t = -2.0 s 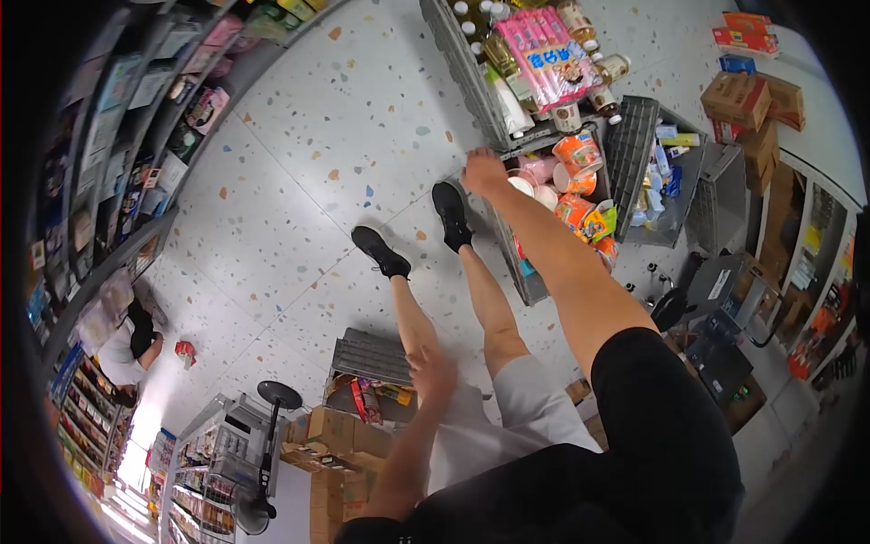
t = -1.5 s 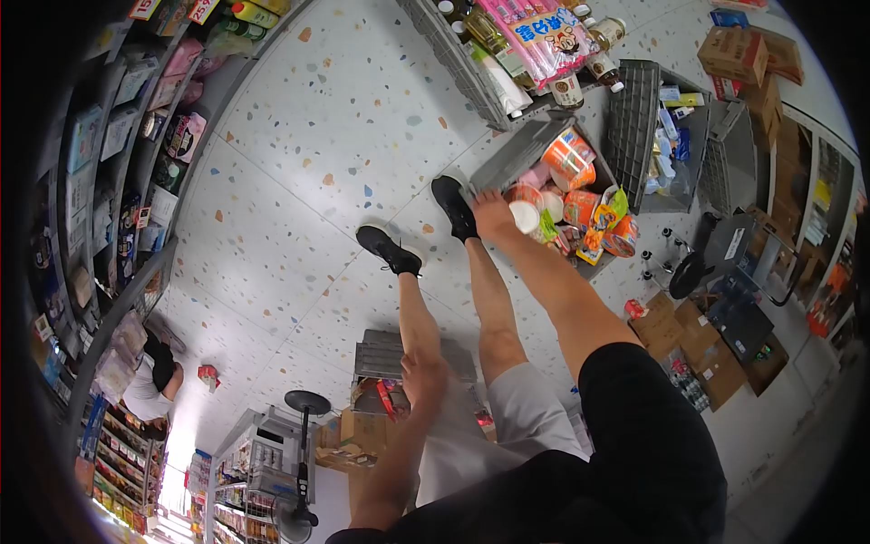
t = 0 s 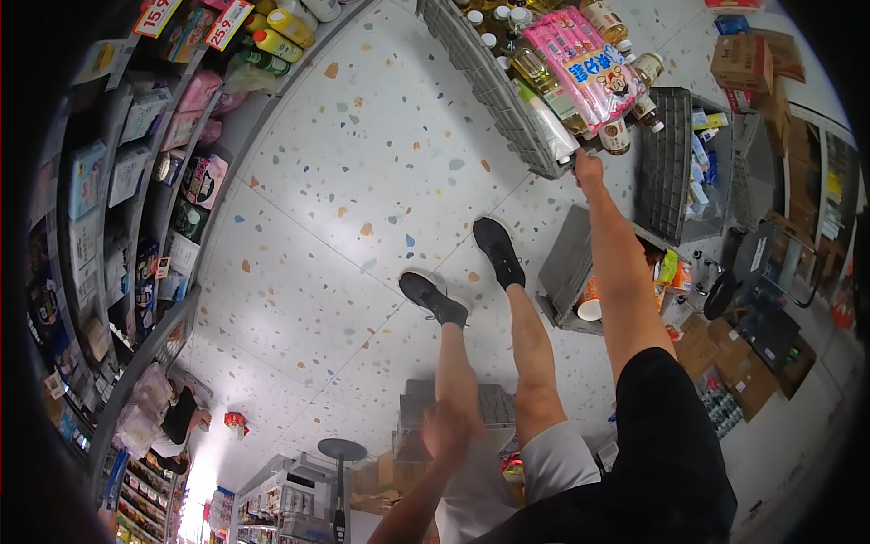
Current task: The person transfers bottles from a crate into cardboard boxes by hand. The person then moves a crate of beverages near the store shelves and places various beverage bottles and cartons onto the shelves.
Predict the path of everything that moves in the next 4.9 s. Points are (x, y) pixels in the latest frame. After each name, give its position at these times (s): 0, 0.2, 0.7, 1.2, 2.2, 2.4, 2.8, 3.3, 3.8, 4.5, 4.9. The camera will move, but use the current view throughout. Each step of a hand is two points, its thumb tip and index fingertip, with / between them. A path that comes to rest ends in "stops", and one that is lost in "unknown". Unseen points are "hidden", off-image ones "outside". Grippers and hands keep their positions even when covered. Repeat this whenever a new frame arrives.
gray crate of beverages: (544, 82) (537, 81) (496, 130) stops
small amber tea bottle: (647, 67) (647, 67) (647, 67) (647, 67) (601, 186) (604, 191) (614, 164) (598, 130) hidden hidden (544, 179)
left hand: (464, 413)/(451, 406) (460, 415)/(447, 405) (472, 409)/(455, 401) (474, 394)/(456, 381) (665, 322)/(652, 289) (663, 325)/(649, 291) (662, 320)/(651, 292) (668, 306)/(655, 282) (658, 252)/(646, 257) (621, 192)/(611, 203) (613, 163)/(614, 152)
right hand: (578, 146)/(573, 168) (542, 161)/(534, 183) (381, 178)/(363, 191) (608, 250)/(600, 250) (600, 196)/(600, 188) (603, 198)/(605, 190) (612, 170)/(618, 154) (626, 152)/(629, 130) (683, 170)/(677, 166) outside/(587, 5) (507, 3)/outside

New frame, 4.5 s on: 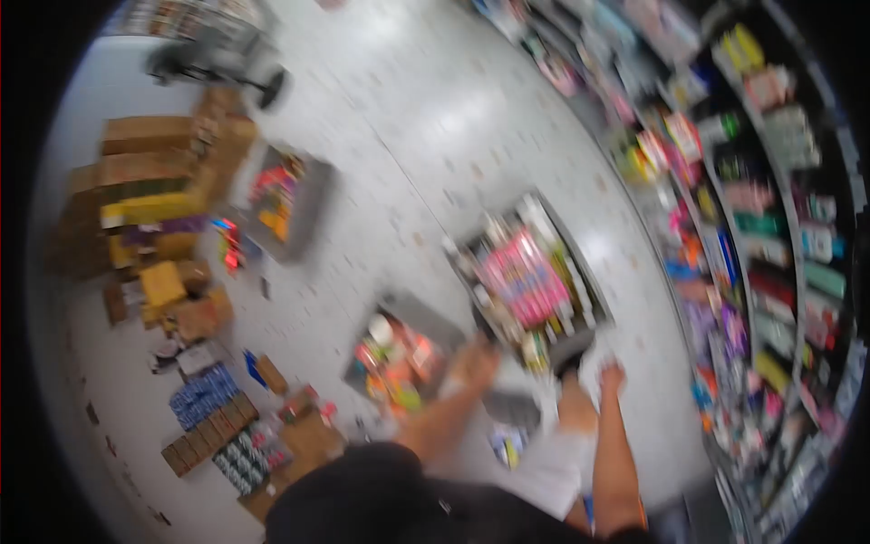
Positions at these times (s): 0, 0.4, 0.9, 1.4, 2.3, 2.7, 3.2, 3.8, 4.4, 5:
gray crate of beverages: (527, 283) (527, 283) (536, 274) (516, 256) (455, 175) (425, 134) (377, 77) (343, 37) (321, 15) (305, 11)
left hand: (490, 346)/(482, 341) (494, 359)/(500, 364) (511, 357)/(520, 348) (495, 334)/(506, 326) (428, 230)/(432, 235) (403, 183)/(405, 191) (360, 125)/(360, 135) (329, 74)/(333, 82) (308, 48)/(311, 54) (301, 39)/(301, 46)
right hand: (610, 361)/(605, 362) (611, 310)/(616, 312) (614, 306)/(616, 305) (595, 276)/(598, 278) (507, 164)/(517, 160) (470, 115)/(481, 113) (423, 65)/(433, 64) (382, 20)/(390, 18) (355, 1)/outside outside

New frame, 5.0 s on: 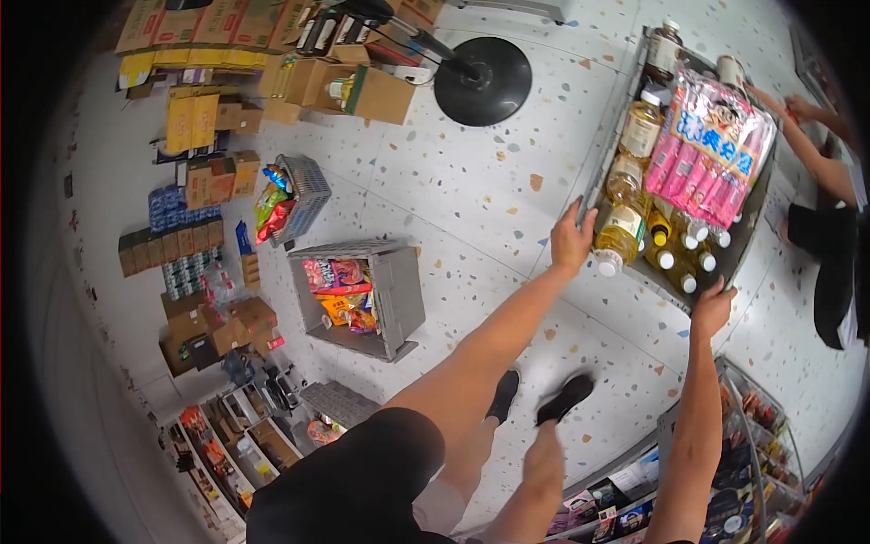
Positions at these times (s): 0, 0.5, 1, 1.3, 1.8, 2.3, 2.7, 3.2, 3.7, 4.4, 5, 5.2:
gray crate of beverages: (684, 170) (680, 152) (689, 174) stops
yellow tea bottle with white cap: hidden hidden hidden (665, 257) (671, 263) (658, 331) (587, 337) (637, 313) (613, 319) (587, 325) (572, 311) (490, 324)
yellow tea bottle with white cap: hidden hidden hidden hidden hidden (700, 243) (684, 268) (682, 338) (581, 343) (553, 342) (519, 339) (419, 370)
yellow tea bottle with white cap: hidden hidden hidden hidden hidden hidden (715, 240) (715, 240) (715, 240) (704, 258) (729, 315) (718, 360)
yellow tea bottle with white cap: hidden hidden hidden hidden hidden hidden (731, 224) (731, 224) (731, 224) (724, 236) (770, 272) (775, 326)
left hand: (594, 209)/(580, 197) (577, 226)/(556, 212) (567, 403)/(569, 407) (557, 391)/(562, 399) (577, 398)/(578, 399) (648, 363)/(656, 308) (588, 325)/(594, 316) (619, 276)/(640, 290) (585, 264)/(614, 284) (570, 282)/(600, 311) (541, 271)/(585, 297) (426, 266)/(485, 276)
right hand: (721, 276)/(726, 288) (719, 280)/(726, 294) (682, 257)/(693, 261) (649, 250)/(662, 262) (662, 273)/(678, 261) (702, 302)/(710, 310) (682, 284)/(694, 278) (695, 315)/(699, 317) (700, 253)/(707, 262) (713, 239)/(723, 229) (761, 331)/(765, 314) (773, 389)/(779, 360)

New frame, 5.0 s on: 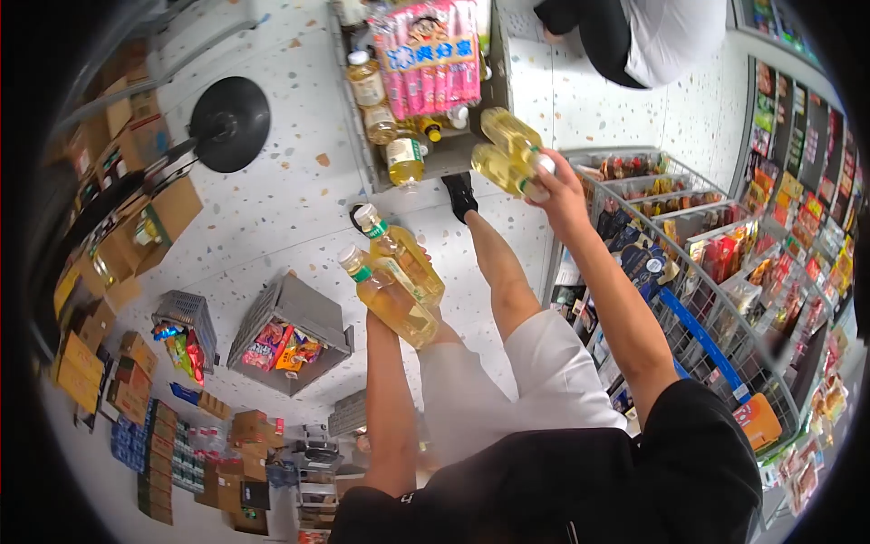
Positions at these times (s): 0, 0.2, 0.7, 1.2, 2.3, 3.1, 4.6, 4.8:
yellow tea bottle with white cap: (404, 258) (363, 324) (255, 449) (171, 463) (89, 277) (86, 279) (74, 284) (74, 284)
yellow tea bottle with white cap: (391, 299) (352, 383) (262, 486) (172, 494) (74, 290) (65, 299) stops
yellow tea bottle with white cap: (507, 173) (515, 210) (496, 314) (166, 293) (121, 329) (112, 320) (103, 261) (98, 264)
yellow tea bottle with white cap: (514, 139) (528, 186) hidden hidden (85, 343) (72, 334) (76, 301) (74, 301)
left hand: (370, 257)/(405, 243) (322, 315)/(348, 292) (249, 437)/(249, 416) (175, 452)/(173, 435) (99, 280)/(86, 281) (95, 282)/(82, 279) (91, 292)/(94, 284) (89, 293)/(92, 283)
right hand: (538, 168)/(538, 150) (568, 204)/(566, 179) (475, 311)/(477, 283) (182, 319)/(169, 297) (130, 359)/(127, 348) (120, 352)/(116, 341) (101, 273)/(109, 257) (99, 278)/(103, 263)

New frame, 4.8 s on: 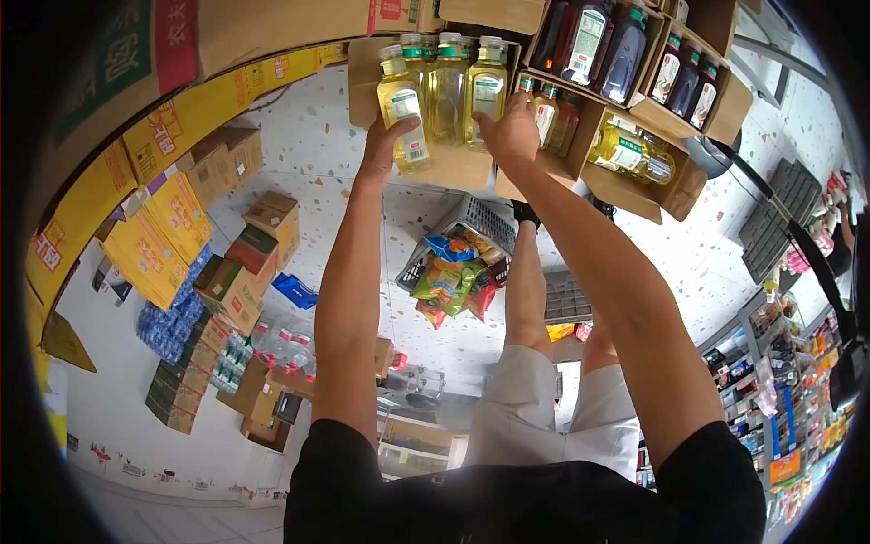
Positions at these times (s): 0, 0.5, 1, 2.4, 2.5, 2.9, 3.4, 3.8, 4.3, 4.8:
yellow tea bottle with white cap: (402, 113) (416, 95) (422, 86) (411, 99) stops
yellow tea bottle with white cap: hidden hidden hidden hidden hidden (794, 282) (783, 264) (784, 271) (806, 325) (794, 322)
yellow tea bottle with white cap: hidden hidden hidden hidden hidden (817, 261) (817, 261) (817, 261) (817, 261) (799, 242)
left hand: (413, 121)/(412, 104) (433, 117)/(397, 99) (446, 111)/(397, 96) (721, 368)/(716, 358) (727, 377)/(724, 366) (742, 400)/(751, 372) (746, 391)/(756, 358) (759, 376)/(766, 347) (795, 329)/(803, 315) (791, 322)/(786, 307)
right hand: (473, 117)/(512, 106) (500, 153)/(518, 150) (555, 208)/(563, 204) (727, 359)/(720, 359) (737, 353)/(731, 353) (783, 299)/(778, 297) (784, 265)/(778, 262) (782, 275)/(774, 274) (799, 328)/(796, 323) (794, 245)/(782, 246)

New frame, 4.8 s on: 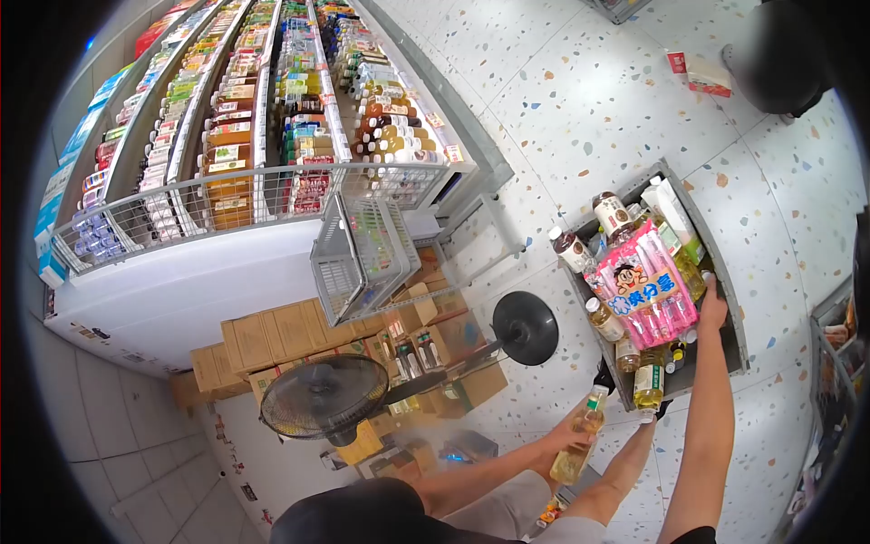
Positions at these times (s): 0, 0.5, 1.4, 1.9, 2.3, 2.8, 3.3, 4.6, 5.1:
yellow tea bottle with white cap: (578, 438) (577, 454) (478, 523) (395, 517) (391, 483) (369, 432) (374, 412) (368, 401) (358, 417)
yellow tea bottle with white cap: (689, 272) (700, 275) outside (420, 514) (382, 478) (398, 416) (399, 398) stops
left hand: (595, 439)/(597, 421) (587, 454)/(592, 429) (494, 508)/(521, 504) (409, 511)/(420, 506) (402, 477)/(409, 473) (379, 425)/(380, 424) (383, 409)/(387, 406) (385, 404)/(379, 403) (405, 460)/(406, 452)
right hand: (706, 278)/(710, 295) (709, 288)/(710, 299) (497, 532)/(529, 506) (420, 507)/(433, 498) (380, 472)/(391, 473) (391, 414)/(401, 410) (398, 403)/(404, 394) (432, 441)/(439, 440) (453, 467)/(461, 468)

